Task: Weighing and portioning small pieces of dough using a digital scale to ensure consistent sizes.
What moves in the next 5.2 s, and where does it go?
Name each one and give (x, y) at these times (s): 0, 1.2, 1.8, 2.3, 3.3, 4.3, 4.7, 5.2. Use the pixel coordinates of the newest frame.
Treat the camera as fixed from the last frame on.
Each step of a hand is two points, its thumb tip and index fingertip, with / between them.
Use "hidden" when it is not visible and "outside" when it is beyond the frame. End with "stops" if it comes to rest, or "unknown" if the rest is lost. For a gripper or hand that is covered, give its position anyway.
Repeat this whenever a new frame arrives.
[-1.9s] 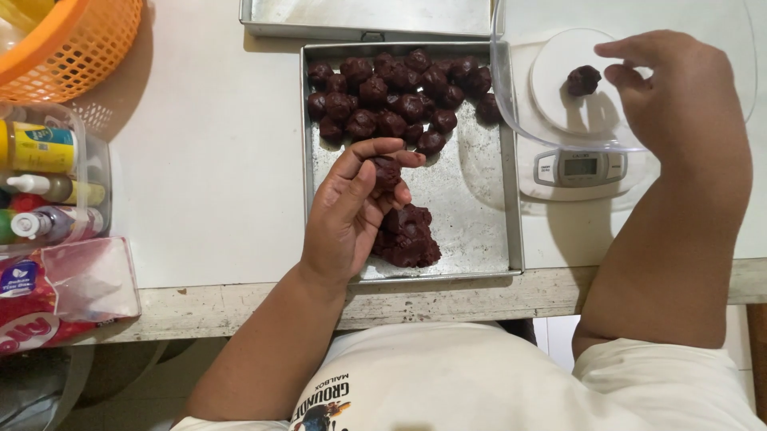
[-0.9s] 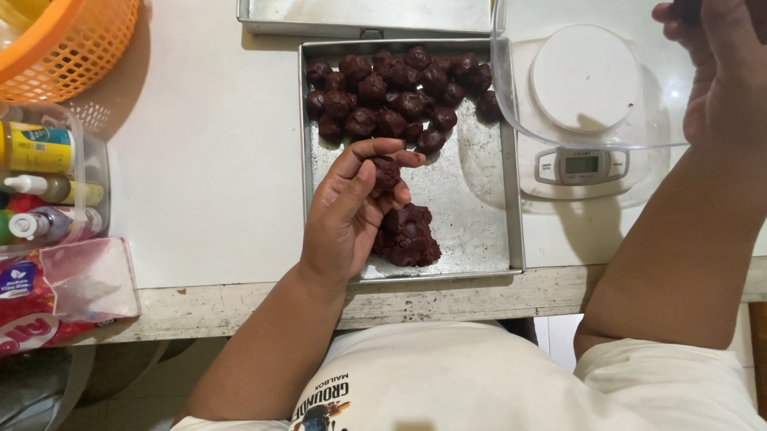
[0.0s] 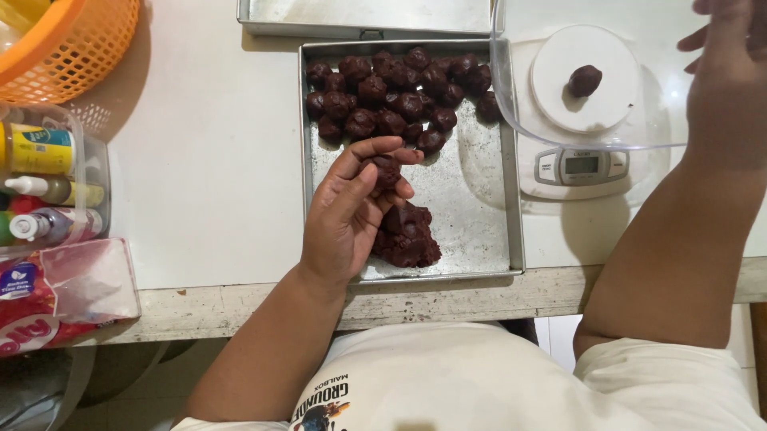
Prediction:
rough dark red dough portion: (383, 174) (397, 169) (408, 182) (399, 188) stops
left hand: (372, 168)/(395, 146) (386, 176)/(397, 128) (401, 187)/(413, 160) (408, 193)/(409, 172) (397, 188)/(404, 168) stops

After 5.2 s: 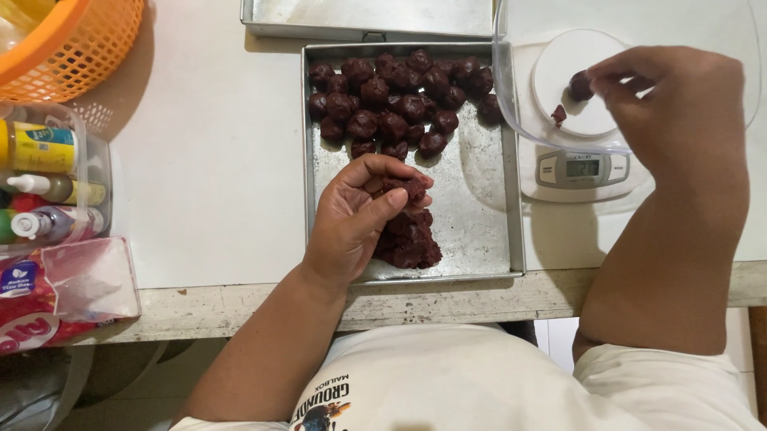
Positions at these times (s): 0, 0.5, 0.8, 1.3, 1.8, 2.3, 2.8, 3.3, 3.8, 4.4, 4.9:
small dough scrap: (558, 115) (554, 116) (558, 107) (627, 43) (656, 21) (660, 22) (624, 41) (633, 34) (617, 52) (603, 67) (606, 71)
right hand: (608, 84)/(595, 73) (567, 122)/(568, 119) (576, 111)/(566, 105) (627, 44)/(635, 35) (659, 31)/(674, 19) (662, 38)/(677, 22) (633, 46)/(633, 38) (642, 42)/(637, 33) (633, 56)/(623, 46) (616, 73)/(611, 60) (631, 74)/(605, 62)

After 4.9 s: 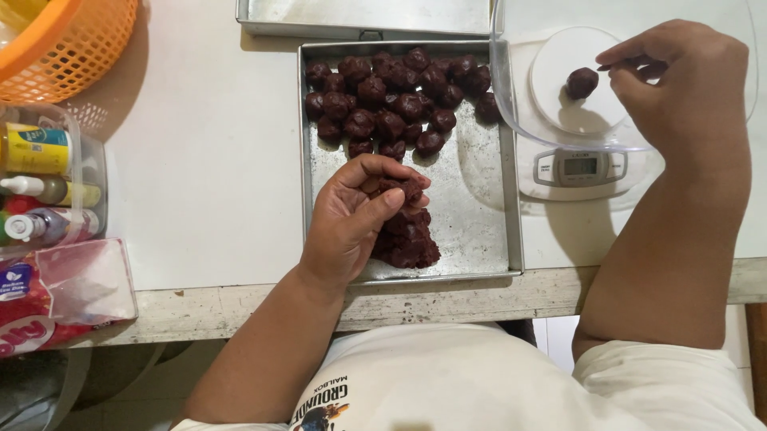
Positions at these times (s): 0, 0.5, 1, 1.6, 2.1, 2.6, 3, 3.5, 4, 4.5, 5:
dark red dough ball: (581, 83) (581, 83) (581, 83) (581, 83) (581, 83) (581, 83) (581, 83) (581, 83) (581, 83) (582, 84) (612, 35)
rough dark red dough portion: (403, 190) (403, 190) (403, 189) (402, 189) (393, 187) (395, 187) (366, 157) (367, 159) (373, 162) stops
left hand: (401, 194)/(406, 175) (401, 194)/(406, 175) (401, 194)/(406, 175) (399, 192)/(405, 174) (384, 178)/(396, 163) (385, 180)/(397, 164) (336, 154)/(363, 137) (344, 154)/(361, 137) (354, 161)/(366, 146) stops
right hand: (629, 71)/(603, 60) (630, 70)/(603, 59) (608, 79)/(599, 71) (685, 20)/(679, 8) unknown

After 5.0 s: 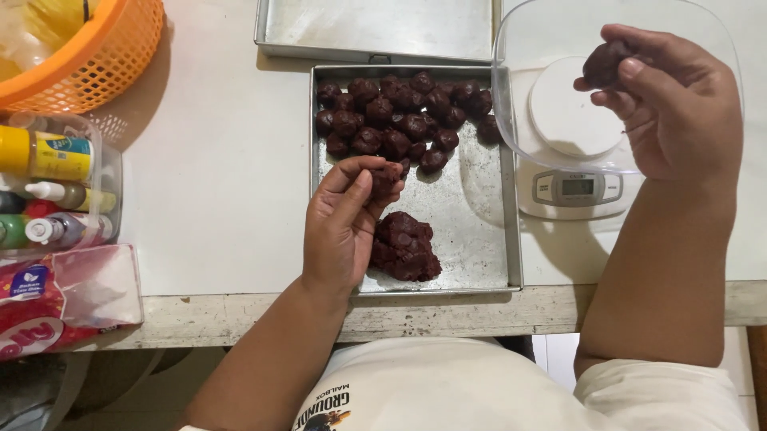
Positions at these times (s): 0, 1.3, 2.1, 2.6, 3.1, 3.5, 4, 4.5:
dark red dough ball: (606, 66) (521, 128) (430, 141) stops
rough dark red dough portion: (382, 181) (370, 176) (373, 171) (402, 184) (413, 204) (412, 218) (423, 187) (418, 190)
left hand: (367, 177)/(380, 164) (355, 171)/(365, 158) (360, 173)/(368, 154) (390, 188)/(396, 168) (355, 170)/(362, 151) (358, 170)/(364, 152) (378, 178)/(379, 155) (360, 173)/(361, 153)
right hand: (620, 67)/(610, 34) (528, 141)/(529, 104) (461, 144)/(459, 109) (451, 186)/(448, 164) (422, 212)/(408, 197) (412, 234)/(402, 213) (437, 190)/(421, 168) (422, 201)/(411, 179)

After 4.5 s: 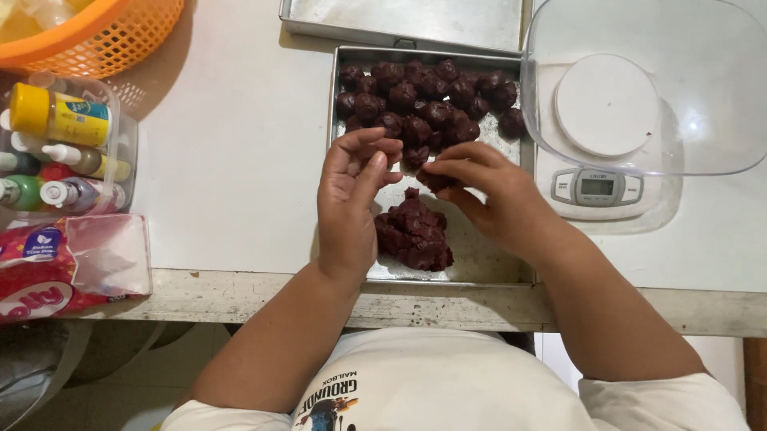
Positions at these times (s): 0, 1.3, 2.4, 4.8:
rough dark red dough portion: (436, 178) (439, 187) (440, 184) (610, 110)
left hand: (381, 155)/(383, 135) (432, 181)/(434, 159) (438, 193)/(431, 161) (395, 161)/(406, 143)
right hand: (439, 189)/(430, 166) (441, 191)/(434, 169) (447, 195)/(446, 183) unknown

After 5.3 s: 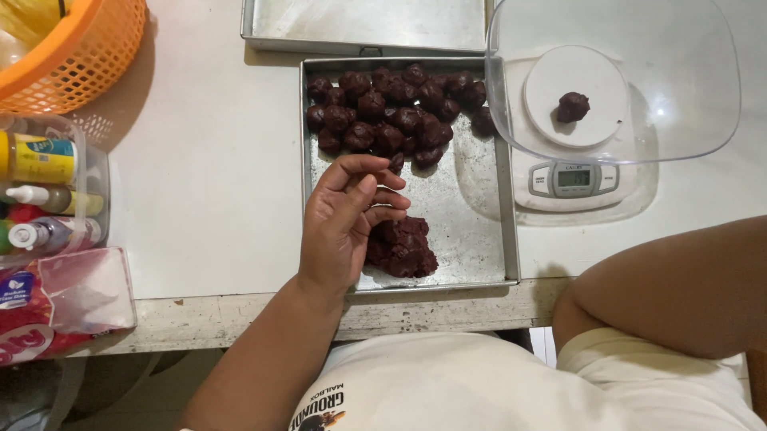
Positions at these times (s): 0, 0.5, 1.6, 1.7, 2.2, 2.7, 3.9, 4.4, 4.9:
small dough scrap: hidden hidden (433, 200) (470, 175) (605, 88) (601, 83) (588, 97) stops

